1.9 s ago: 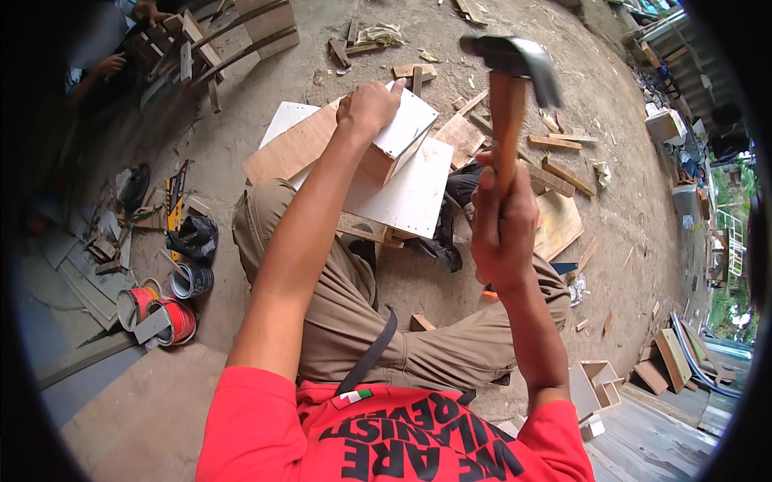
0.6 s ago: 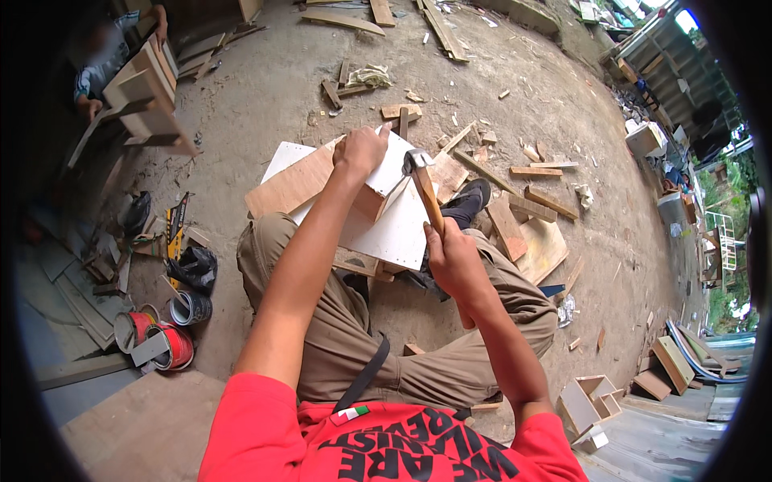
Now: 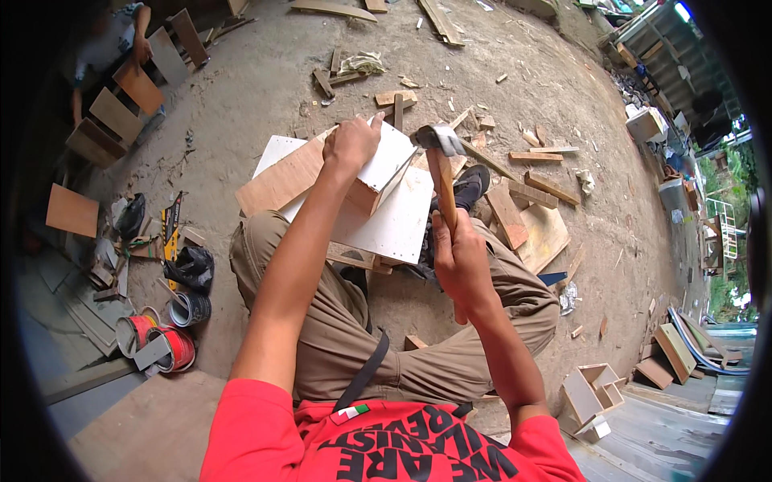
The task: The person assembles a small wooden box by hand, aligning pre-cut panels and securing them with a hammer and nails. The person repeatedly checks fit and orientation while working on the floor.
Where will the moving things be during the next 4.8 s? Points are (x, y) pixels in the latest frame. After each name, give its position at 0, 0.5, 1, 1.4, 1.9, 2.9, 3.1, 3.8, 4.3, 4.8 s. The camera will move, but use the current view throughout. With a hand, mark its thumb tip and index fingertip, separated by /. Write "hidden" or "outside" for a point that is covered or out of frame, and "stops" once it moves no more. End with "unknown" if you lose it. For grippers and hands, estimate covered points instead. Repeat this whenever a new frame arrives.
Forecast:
claw hammer with wooden handle: (445, 199) (431, 209) (423, 199) (420, 222) (475, 195) (468, 247) (459, 258) (435, 318) stops
small wooden box with white panel: (381, 165) (381, 166) (377, 165) (382, 169) (388, 167) (357, 154) (366, 158) (379, 188) (399, 163) (391, 168)
left hand: (381, 115)/(361, 137) (380, 115)/(361, 136) (377, 116)/(357, 135) (379, 114)/(363, 135) (382, 117)/(364, 138) (308, 118)/(328, 134) (307, 132)/(338, 134) (340, 159)/(364, 159) (344, 153)/(362, 158) (344, 157)/(358, 170)
right hand: (437, 219)/(441, 224) (439, 226)/(445, 226) (422, 222)/(428, 224) (421, 241)/(430, 241) (441, 226)/(444, 223) (460, 259)/(462, 263) (454, 271)/(457, 278) (450, 223)/(448, 215) (416, 198)/(449, 136) (429, 218)/(446, 192)

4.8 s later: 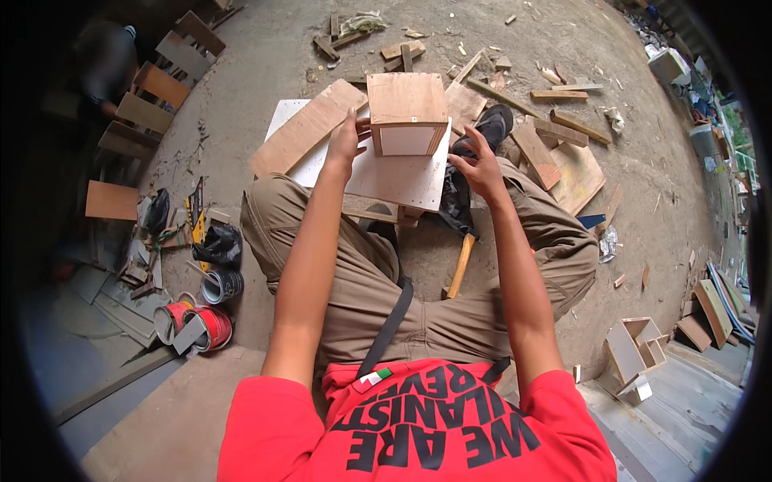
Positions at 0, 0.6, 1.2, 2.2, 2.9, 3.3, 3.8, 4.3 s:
small metal nail: hidden hidden hidden hidden hidden hidden (457, 197) (449, 176)
left hand: (355, 107)/(373, 119) (369, 135)/(360, 138) (378, 136)/(357, 140) (370, 135)/(356, 140) (371, 134)/(354, 141) (371, 133)/(353, 147) (353, 123)/(353, 128) (436, 174)/(437, 171)
right hand: (454, 160)/(469, 131) (455, 212)/(455, 209) (443, 216)/(445, 209) (443, 202)/(449, 187) (445, 204)/(445, 207) (450, 209)/(451, 204) (458, 200)/(455, 197) (471, 176)/(463, 171)

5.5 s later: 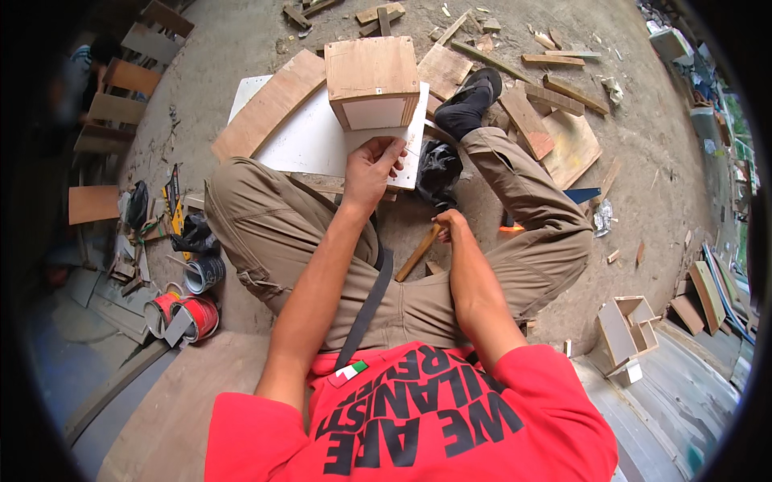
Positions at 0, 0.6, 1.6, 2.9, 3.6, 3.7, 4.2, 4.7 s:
claw hammer with wooden handle: (422, 248) (456, 221) (457, 215) (461, 124) (452, 123) (446, 132) (453, 132) (456, 135)
small metal nail: (402, 146) (407, 136) (383, 77) (394, 84) stops
left hand: (404, 143)/(405, 146) (401, 131)/(406, 133) (386, 69)/(386, 64) (395, 87)/(388, 88) (394, 88)/(386, 90) (394, 88)/(386, 88) (395, 87)/(386, 77) (395, 85)/(390, 82)
right hand: (429, 219)/(439, 233) (452, 191)/(456, 197) (449, 192)/(456, 196) (453, 158)/(456, 125) (449, 163)/(453, 129) (446, 170)/(451, 137) (449, 175)/(459, 140) (452, 176)/(462, 143)

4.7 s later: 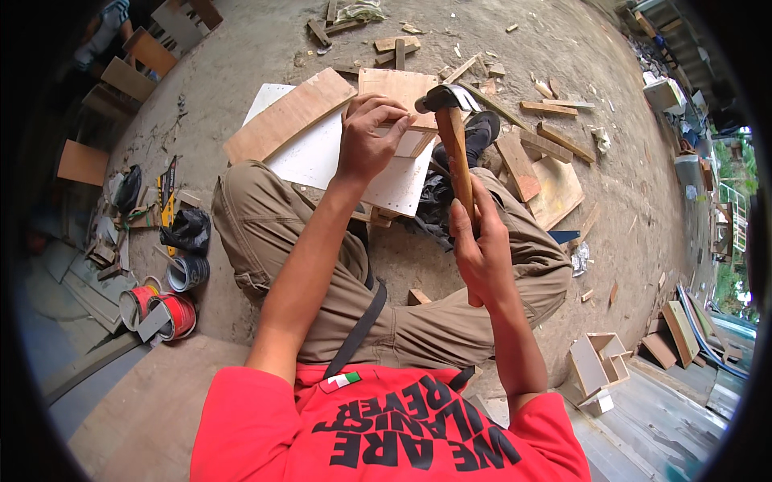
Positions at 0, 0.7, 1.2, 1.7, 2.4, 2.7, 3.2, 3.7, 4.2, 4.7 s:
left hand: (410, 118)/(406, 115) (410, 117)/(404, 117) (409, 118)/(404, 117) (371, 79)/(368, 69) (405, 122)/(404, 110) (410, 114)/(404, 106) (409, 111)/(402, 103) (409, 114)/(401, 108) (412, 120)/(405, 115) (412, 122)/(408, 116)

